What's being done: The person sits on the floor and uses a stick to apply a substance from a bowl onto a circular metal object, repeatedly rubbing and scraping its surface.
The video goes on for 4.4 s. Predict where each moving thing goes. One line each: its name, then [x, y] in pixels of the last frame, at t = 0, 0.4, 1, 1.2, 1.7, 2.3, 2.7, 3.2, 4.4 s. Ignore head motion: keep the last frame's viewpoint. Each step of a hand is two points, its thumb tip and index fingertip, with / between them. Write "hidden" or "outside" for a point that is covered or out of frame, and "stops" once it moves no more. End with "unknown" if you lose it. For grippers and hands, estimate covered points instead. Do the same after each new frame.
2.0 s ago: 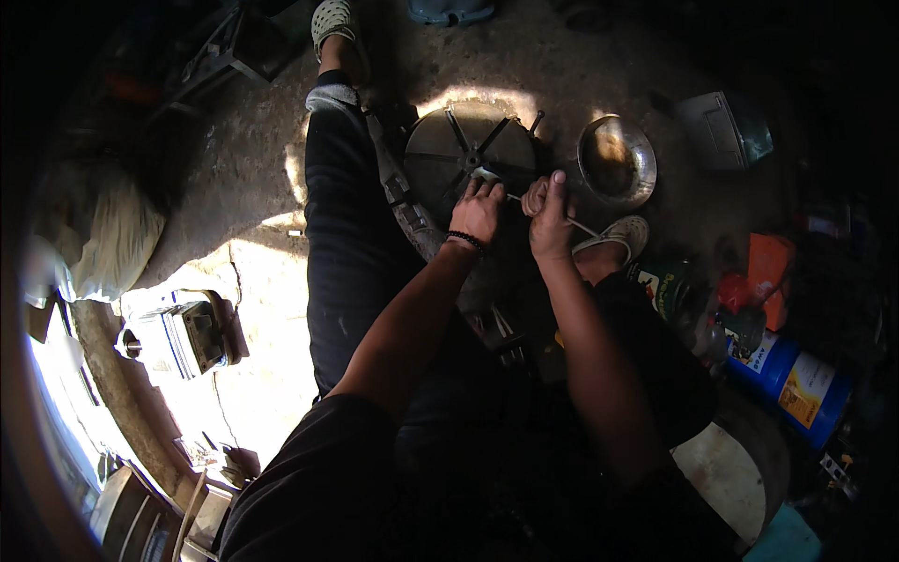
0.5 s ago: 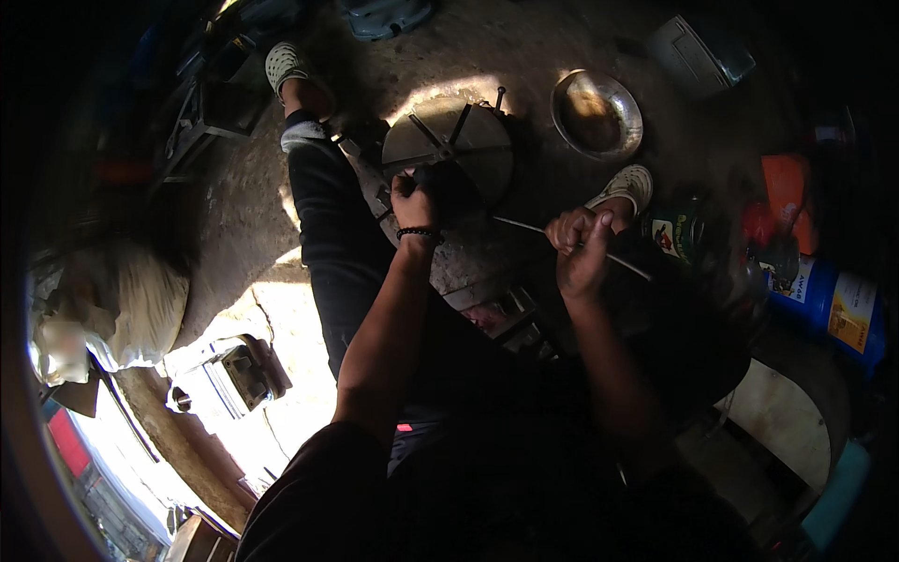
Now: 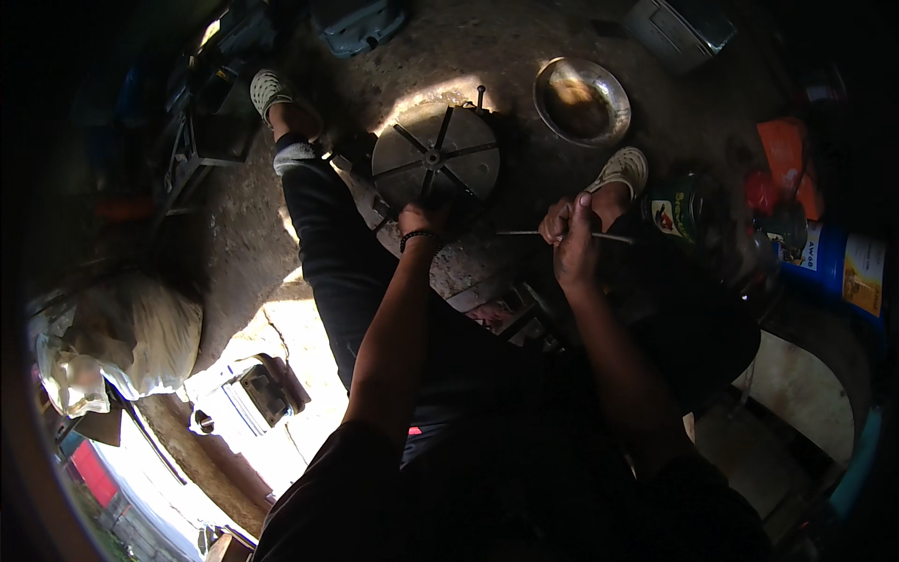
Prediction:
thin metal rod: [565, 233] [575, 215] [493, 186] [480, 187] [509, 191] [477, 202] [507, 230] [538, 221] [525, 256]
dark cleaning rag: [447, 219] [450, 194] [431, 190] [433, 190] [433, 187] [431, 190] [466, 219] [447, 196] [470, 222]
left hand: [451, 206]/[429, 209] [445, 184]/[430, 183] [432, 186]/[424, 185] [433, 182]/[425, 182] [430, 175]/[425, 174] [436, 183]/[428, 179] [475, 211]/[464, 208] [443, 197]/[434, 195] [473, 211]/[467, 210]
right hand: [590, 190]/[565, 224] [609, 174]/[574, 210] [511, 154]/[496, 190] [494, 161]/[486, 196] [530, 163]/[512, 196] [475, 181]/[474, 211] [500, 212]/[505, 241] [553, 199]/[539, 230] [510, 246]/[521, 265]

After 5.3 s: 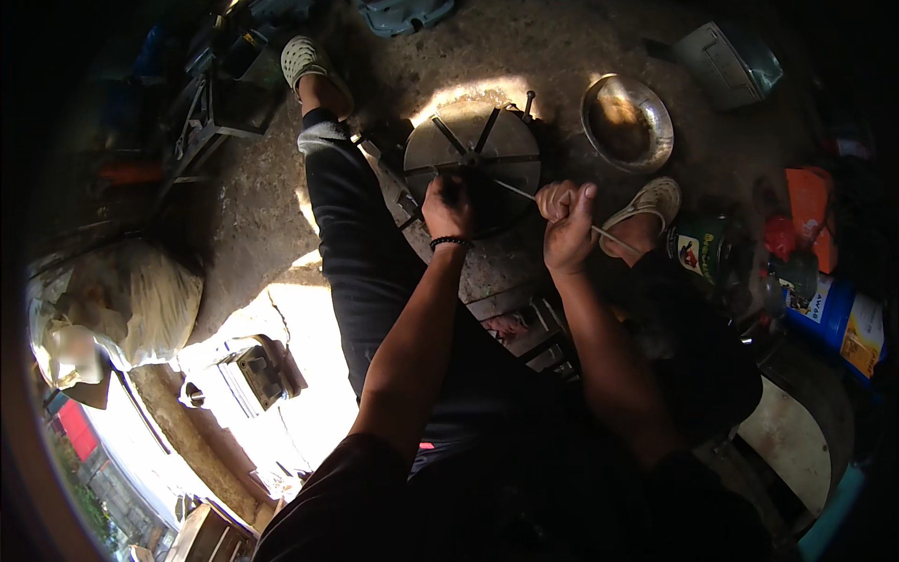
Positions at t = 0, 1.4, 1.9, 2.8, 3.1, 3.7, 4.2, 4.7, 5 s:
thin metal rod: [563, 211] [564, 230] [629, 246] [573, 232] [567, 254] [570, 282] [579, 274] [562, 270] [556, 271]
dark cleaning rag: [471, 194] [499, 214] [501, 216] [477, 187] stops
left hand: [461, 182]/[455, 180] [504, 216]/[499, 201] [503, 223]/[499, 200] [475, 189]/[473, 170] [460, 193]/[456, 171] [460, 193]/[454, 167] [458, 197]/[458, 170] stops
right hand: [587, 183]/[560, 215] [579, 190]/[563, 223] [657, 213]/[619, 237] [596, 203]/[567, 232] [568, 229]/[556, 242] [560, 270]/[553, 257] [567, 264]/[560, 252] [552, 266]/[546, 252] [542, 261]/[538, 244]

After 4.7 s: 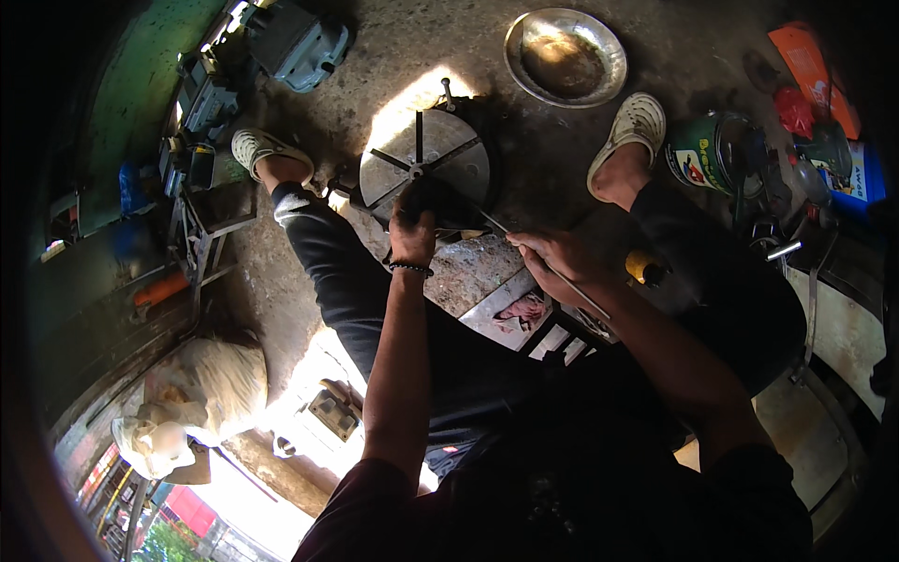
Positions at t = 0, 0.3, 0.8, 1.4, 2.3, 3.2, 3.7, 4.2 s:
thin metal rod: [534, 254] [529, 257] [529, 254] [538, 267] [524, 265] [529, 233] [612, 238] [599, 211]
dark cleaning rag: [433, 201] [431, 200] [426, 198] [425, 193] [430, 193] [459, 208] [488, 235] [469, 254]
left hand: [426, 211]/[417, 185] [425, 214]/[416, 186] [414, 212]/[404, 188] [415, 202]/[406, 181] [423, 204]/[416, 179] [461, 223]/[459, 203] [481, 241]/[487, 214] [484, 264]/[475, 245]
right hand: [522, 254]/[511, 241] [510, 252]/[501, 237] [511, 255]/[501, 238] [528, 270]/[512, 253] [512, 262]/[507, 253] [500, 223]/[503, 232] [584, 226]/[579, 229] [581, 184]/[569, 211]

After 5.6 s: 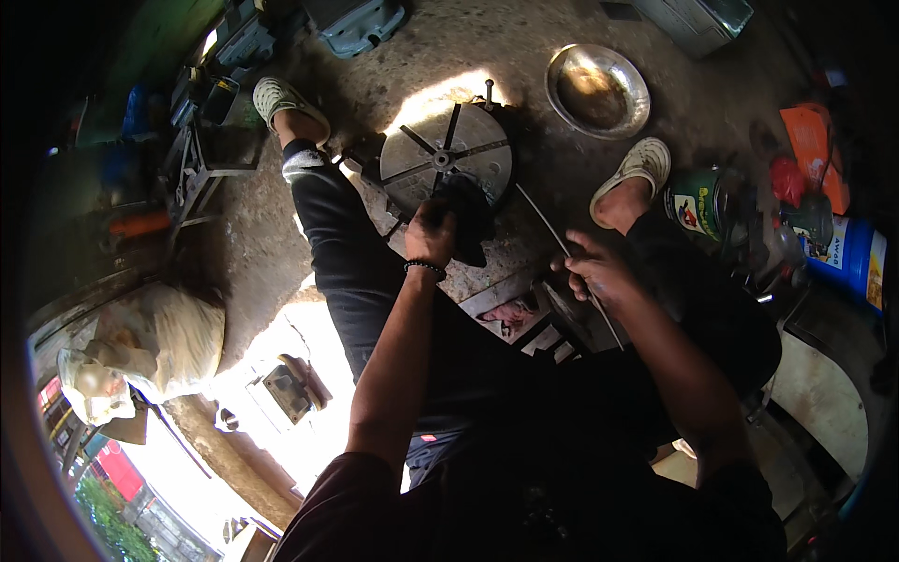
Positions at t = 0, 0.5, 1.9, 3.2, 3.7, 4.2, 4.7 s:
thin metal rod: [573, 261] [565, 239] [533, 203] [577, 223] [534, 201] [534, 207] [559, 192]
dark cleaning rag: [462, 209] [454, 204] [454, 195] [488, 232] [451, 195] [455, 195] [473, 213]
left hand: [451, 215]/[443, 203] [443, 205]/[436, 191] [449, 194]/[446, 177] [501, 237]/[497, 225] [451, 200]/[444, 183] [457, 198]/[446, 178] [479, 228]/[475, 220]
right hand: [564, 263]/[558, 243] [602, 261]/[581, 231] [545, 225]/[526, 194] [590, 230]/[582, 221] [549, 213]/[535, 197] [547, 224]/[526, 195] [560, 203]/[567, 199]

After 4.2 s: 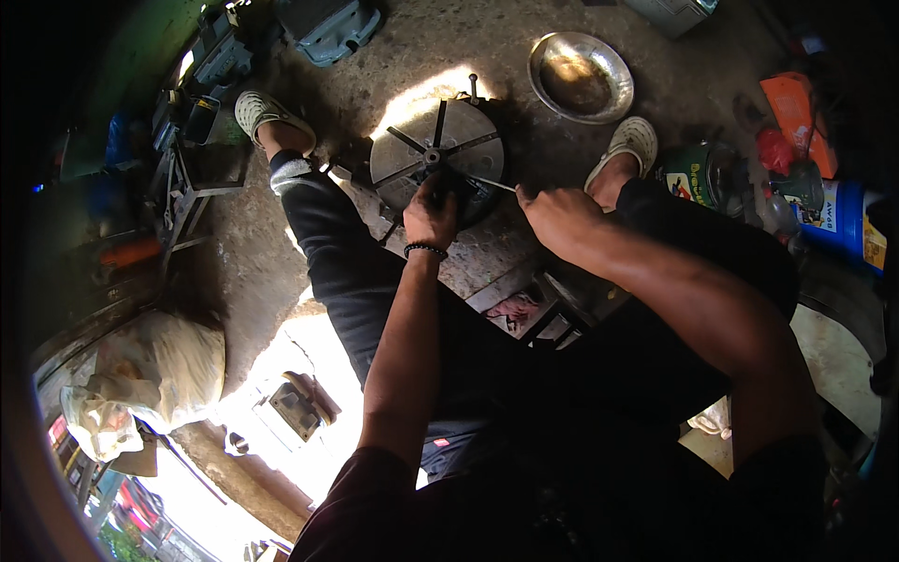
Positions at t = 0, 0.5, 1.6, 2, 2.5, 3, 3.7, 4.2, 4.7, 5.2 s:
thin metal rod: [531, 195] [555, 178] [531, 181] [528, 184] [564, 193] [552, 182] [523, 196] [551, 198] [580, 196] [517, 207]
dark cleaning rag: [449, 191] [469, 208] [439, 181] [440, 184] [478, 214] [454, 182] [438, 180] [472, 209] [469, 209] [429, 187]
left hand: [452, 194]/[438, 176] [476, 222]/[472, 216] [440, 197]/[429, 177] [445, 198]/[433, 181] [491, 239]/[489, 226] [455, 209]/[451, 187] [448, 201]/[442, 181] [477, 238]/[479, 223] [464, 226]/[470, 209] [430, 201]/[421, 183]
right hand: [546, 212]/[522, 185] [557, 189]/[564, 184] [538, 194]/[526, 180] [534, 197]/[517, 181] [572, 206]/[571, 201] [575, 196]/[552, 178] [531, 217]/[518, 195] [556, 215]/[553, 203] [607, 208]/[584, 200] [533, 224]/[512, 201]

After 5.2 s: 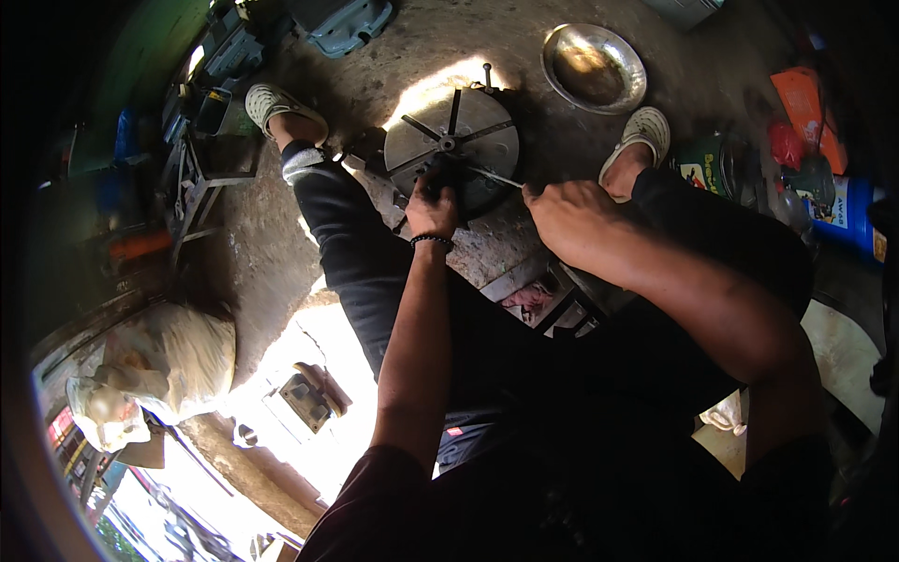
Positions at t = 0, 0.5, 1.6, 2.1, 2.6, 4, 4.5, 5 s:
thin metal rod: [534, 192] [514, 196] [541, 230] [515, 200] [517, 206] [542, 205] [558, 221] [570, 227]
dark cleaning rag: [444, 174] [453, 167] [455, 185] [449, 169] [452, 169] [460, 171] [479, 192] [476, 192]
left hand: [445, 188]/[435, 171] [455, 179]/[446, 162] [451, 193]/[450, 173] [444, 183]/[437, 164] [451, 181]/[445, 161] [458, 187]/[455, 169] [490, 210]/[484, 194] [474, 197]/[476, 175]
right hand: [550, 210]/[528, 187] [518, 220]/[504, 191] [570, 281]/[562, 245] [523, 215]/[511, 194] [519, 217]/[516, 207] [560, 235]/[541, 207] [564, 236]/[564, 231] [605, 266]/[580, 228]

